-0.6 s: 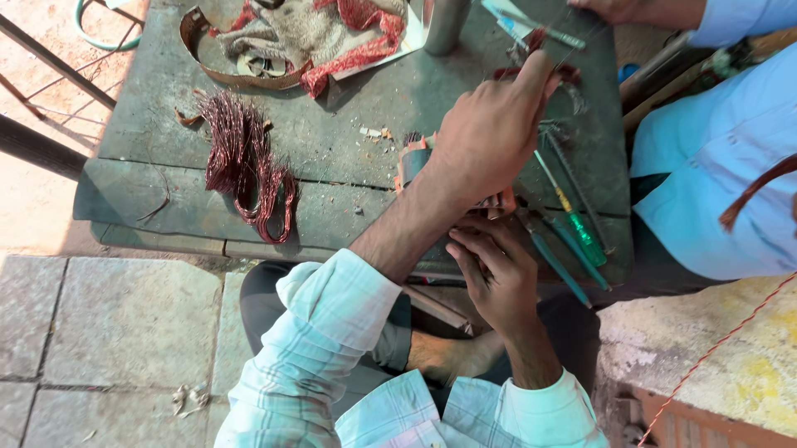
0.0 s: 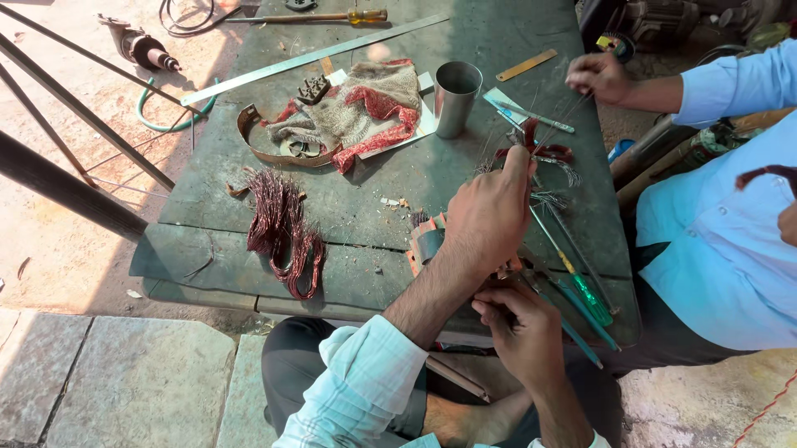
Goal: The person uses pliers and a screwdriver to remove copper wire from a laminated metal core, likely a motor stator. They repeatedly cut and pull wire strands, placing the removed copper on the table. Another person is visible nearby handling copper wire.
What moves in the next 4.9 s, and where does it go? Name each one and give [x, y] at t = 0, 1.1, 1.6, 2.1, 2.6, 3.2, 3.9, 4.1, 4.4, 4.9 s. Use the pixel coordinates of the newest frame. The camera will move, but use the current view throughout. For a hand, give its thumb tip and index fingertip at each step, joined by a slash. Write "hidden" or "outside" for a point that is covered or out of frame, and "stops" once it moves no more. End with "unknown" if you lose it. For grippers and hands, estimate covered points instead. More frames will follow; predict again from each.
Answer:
bunch of thin copper wire strands: [528, 139] [525, 141] [527, 139] [524, 144] [527, 146] [528, 145] [549, 161] [558, 160] [558, 166] [534, 165]
left hand: [530, 172]/[515, 172] [528, 169]/[512, 172] [534, 171]/[517, 174] [533, 171]/[516, 176] [533, 173]/[516, 177] [535, 173]/[517, 179] [537, 197]/[530, 199] [533, 194]/[525, 197] [531, 210]/[532, 199] [529, 184]/[526, 185]
right hand: [480, 306]/[478, 297] [593, 254]/[603, 197] [572, 369]/[567, 328] [480, 316]/[480, 293] [483, 299]/[486, 279] [471, 314]/[476, 300] [479, 301]/[483, 300] [490, 311]/[499, 321] [516, 346]/[530, 360] [669, 414]/[658, 407]

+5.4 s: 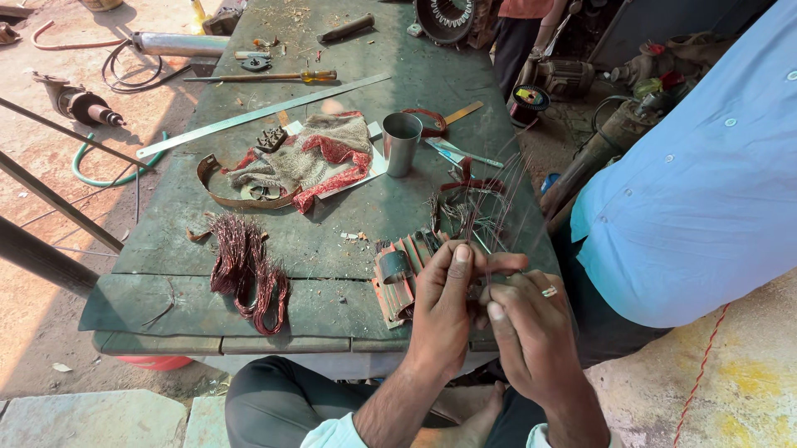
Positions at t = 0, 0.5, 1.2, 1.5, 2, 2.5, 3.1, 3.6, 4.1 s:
bunch of thin copper wire strands: [473, 236] [462, 235] [419, 218] [498, 249] [445, 196] [482, 204] [489, 196] [489, 194] [486, 203]
left hand: [460, 246]/[481, 268] [453, 251]/[475, 263] [423, 245]/[446, 251] [470, 284]/[484, 305] [421, 225]/[431, 253] [484, 211]/[464, 220] [488, 210]/[466, 224] stops
right hand: [496, 303]/[491, 296] [490, 297]/[485, 293] [518, 300]/[524, 257] [523, 276]/[500, 253] [541, 272]/[542, 243] [433, 329]/[433, 312] [464, 326]/[462, 309] outside unknown

